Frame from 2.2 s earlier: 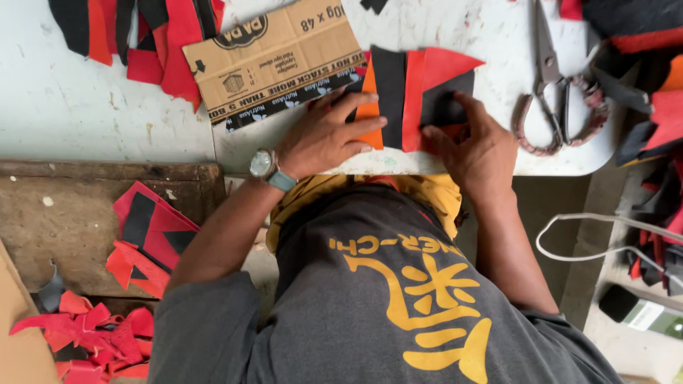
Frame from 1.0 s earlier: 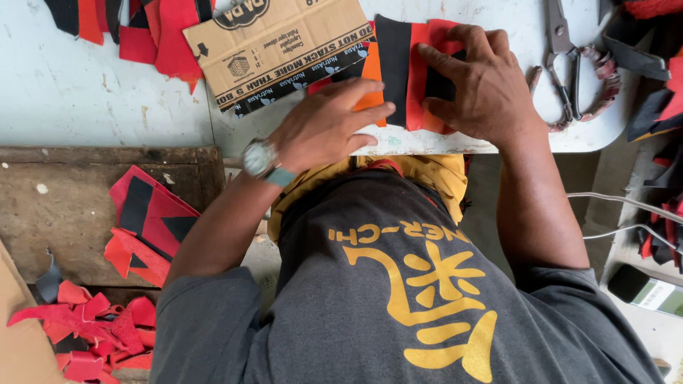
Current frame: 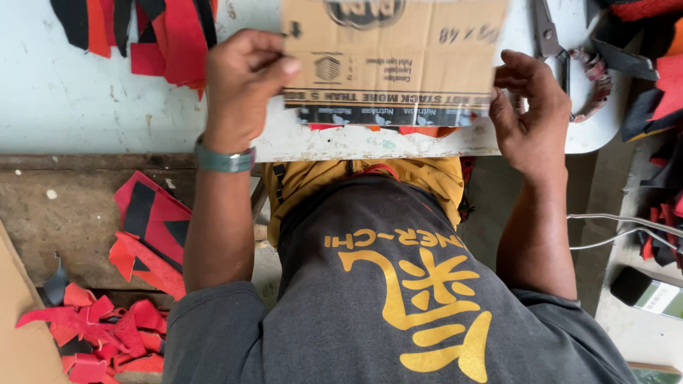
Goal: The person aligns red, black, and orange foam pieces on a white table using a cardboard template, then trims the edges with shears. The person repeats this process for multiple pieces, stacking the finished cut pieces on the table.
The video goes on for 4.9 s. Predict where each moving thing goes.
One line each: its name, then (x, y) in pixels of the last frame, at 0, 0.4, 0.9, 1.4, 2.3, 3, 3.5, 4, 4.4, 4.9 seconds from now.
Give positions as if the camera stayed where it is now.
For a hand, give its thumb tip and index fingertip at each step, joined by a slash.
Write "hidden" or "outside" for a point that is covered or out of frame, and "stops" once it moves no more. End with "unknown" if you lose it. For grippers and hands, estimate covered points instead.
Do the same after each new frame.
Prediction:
printed cardboard template: (393, 55) (385, 79) (393, 78) (397, 72) (398, 72) (398, 75) (393, 78) stops
red and black patchwork piece with orange end: (429, 131) (429, 131) (429, 128) (432, 123) (427, 124) (427, 126) (433, 120) (438, 122) (445, 120) (443, 119)
left hand: (292, 64)/(281, 43) (317, 75)/(304, 52) (321, 97)/(312, 60) (303, 79)/(314, 51) (307, 85)/(314, 56) (324, 103)/(316, 59) (320, 98)/(334, 50) (319, 102)/(330, 47) stops
right hand: (487, 87)/(503, 57) (465, 114)/(464, 94) (457, 125)/(465, 106) (449, 128)/(465, 106) (446, 128)/(461, 104) (446, 128)/(460, 104) (443, 126)/(467, 92) (446, 132)/(470, 113) (449, 132)/(475, 116) (437, 135)/(477, 107)

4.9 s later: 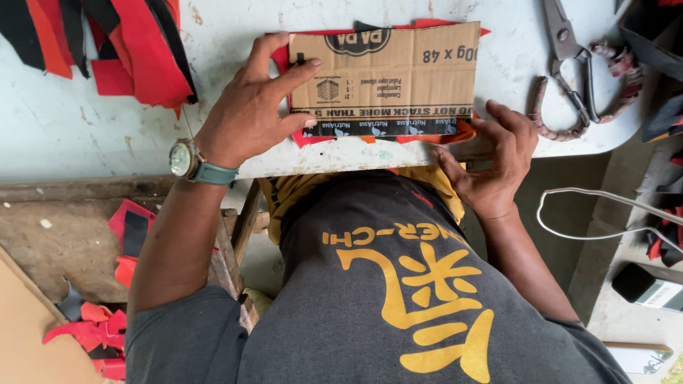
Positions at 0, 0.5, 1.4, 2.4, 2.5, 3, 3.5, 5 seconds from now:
printed cardboard template: (382, 80) (383, 81) (381, 81) (377, 83) (377, 83) (385, 85) (383, 87) (230, 118)
red and black patchwork piece with orange end: (443, 135) (451, 135) (467, 128) (460, 132) (467, 127) (454, 136) (450, 149) (432, 94)
left hand: (310, 124)/(316, 66) (313, 126)/(317, 66) (338, 107)/(386, 82) (381, 100)/(437, 76) (390, 87)/(445, 66) (373, 121)/(361, 73) (364, 105)/(355, 45) (249, 95)/(224, 56)
right hand: (437, 149)/(480, 123) (430, 137)/(473, 114) (452, 137)/(486, 122) (458, 146)/(479, 115) (456, 143)/(474, 106) (456, 145)/(472, 109) (442, 151)/(464, 126) (437, 162)/(466, 122)

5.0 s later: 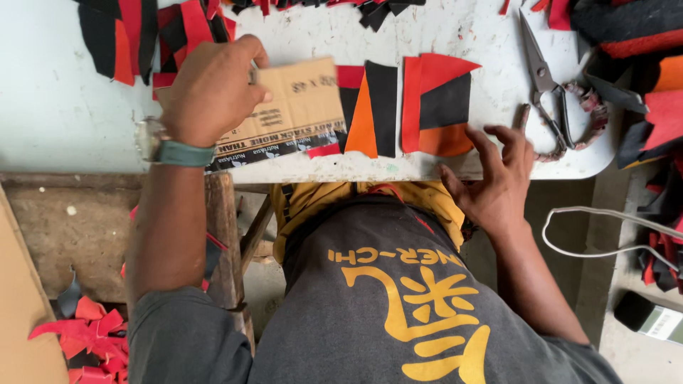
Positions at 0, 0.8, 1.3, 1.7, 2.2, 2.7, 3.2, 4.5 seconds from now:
printed cardboard template: (261, 115) (248, 141) (248, 141) (248, 141) (248, 141) (248, 141) (297, 156) (275, 163)
red and black patchwork panel with orange triangle: (357, 110) (384, 110) (363, 121) (298, 124) (223, 21) outside outside outside
red and black patchwork piece with orange end: (440, 105) (421, 70) (386, 82) (309, 82) outside hidden hidden hidden
red, dark gray and orange patchwork piece: (197, 27) (197, 27) (197, 27) (197, 27) (197, 27) (197, 27) (197, 27) (182, 39)
red and black patchwork panel with orange stripe: (171, 48) (171, 48) (171, 48) (171, 48) (171, 48) (171, 48) (171, 48) (186, 74)
left hand: (283, 92)/(268, 58) (362, 85)/(352, 45) (351, 99)/(324, 79) (284, 111)/(269, 93) (141, 62)/(57, 24) (137, 81)/(114, 67) (169, 67)/(142, 51) (180, 54)/(188, 46)
right hand: (444, 168)/(470, 127) (437, 103)/(433, 87) (399, 114)/(399, 92) (349, 126)/(342, 113) (309, 7)/outside outside (347, 119)/(332, 100) (270, 102)/(234, 63)

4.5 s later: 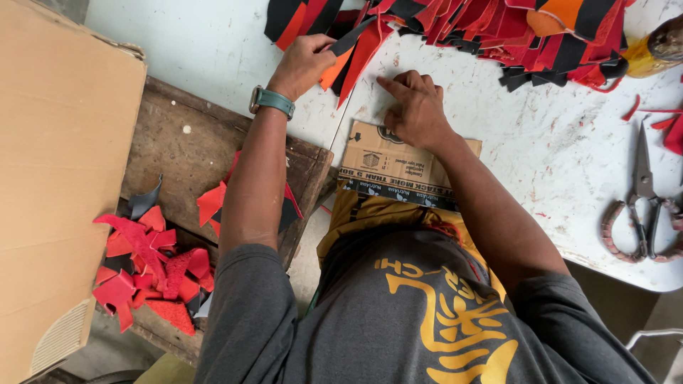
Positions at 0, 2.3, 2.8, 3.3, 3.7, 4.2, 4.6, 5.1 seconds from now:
printed cardboard template: (409, 167) (409, 167) (409, 167) (373, 142) (367, 142) stops
red, dark gray and orange patchwork piece: (347, 38) hidden hidden (543, 141) (554, 150) (512, 135) (517, 135) (494, 145)
red and black patchwork panel with orange stripe: (335, 66) hidden hidden (493, 116) (552, 114) (521, 109) (507, 89) (494, 90)
right hand: (390, 116)/(377, 74) (353, 85)/(356, 24) (476, 123)/(453, 84) (573, 155)/(542, 124) (568, 178)/(544, 137) (503, 171)/(522, 124) (519, 155)/(508, 127) (518, 161)/(505, 126)

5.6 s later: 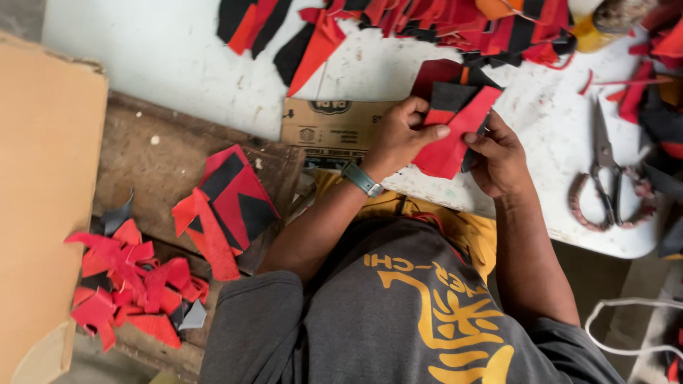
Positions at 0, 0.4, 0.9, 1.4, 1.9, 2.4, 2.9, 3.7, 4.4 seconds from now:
red, dark gray and orange patchwork piece: (457, 128) (439, 121) (417, 118) (391, 111) (395, 116) (432, 125) (436, 120) (383, 115) (370, 112)
red and black patchwork panel with orange stripe: (440, 77) (420, 71) (398, 67) (369, 60) (373, 64) (422, 69) (430, 67) (367, 71) (354, 64)
left hand: (446, 128)/(435, 114) (426, 120)/(417, 112) (405, 124)/(397, 106) (381, 117)/(369, 95) (384, 119)/(374, 98) (415, 126)/(402, 82) (416, 123)/(410, 90) (375, 121)/(359, 93) (361, 118)/(340, 90)
right hand: (467, 136)/(463, 104) (466, 129)/(448, 101) (443, 125)/(427, 98) (417, 116)/(398, 91) (431, 117)/(403, 94) (466, 137)/(445, 106) (469, 140)/(450, 107) (403, 138)/(394, 103) (390, 135)/(379, 100)

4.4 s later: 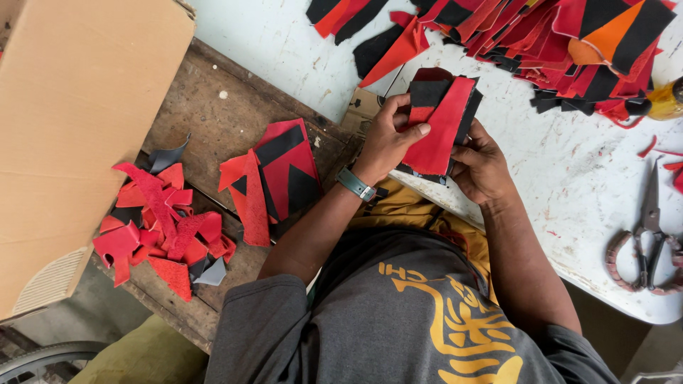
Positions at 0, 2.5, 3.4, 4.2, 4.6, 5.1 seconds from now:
red, dark gray and orange patchwork piece: (438, 124) outside (508, 146) (531, 178) (559, 210) (546, 185)
red and black patchwork panel with orange stripe: (432, 76) (364, 31) stops
black patchwork piece with red-orange center stripe: (344, 15) outside (543, 166) (487, 132) stops
left hand: (427, 127)/(413, 96) outside (500, 151)/(516, 126) (517, 170)/(528, 147) (544, 210)/(562, 199) (534, 191)/(546, 166)
right hand: (452, 149)/(450, 115) (395, 39)/outside (545, 170)/(560, 155) (561, 192)/(537, 169) (575, 214)/(572, 191) (548, 212)/(553, 184)

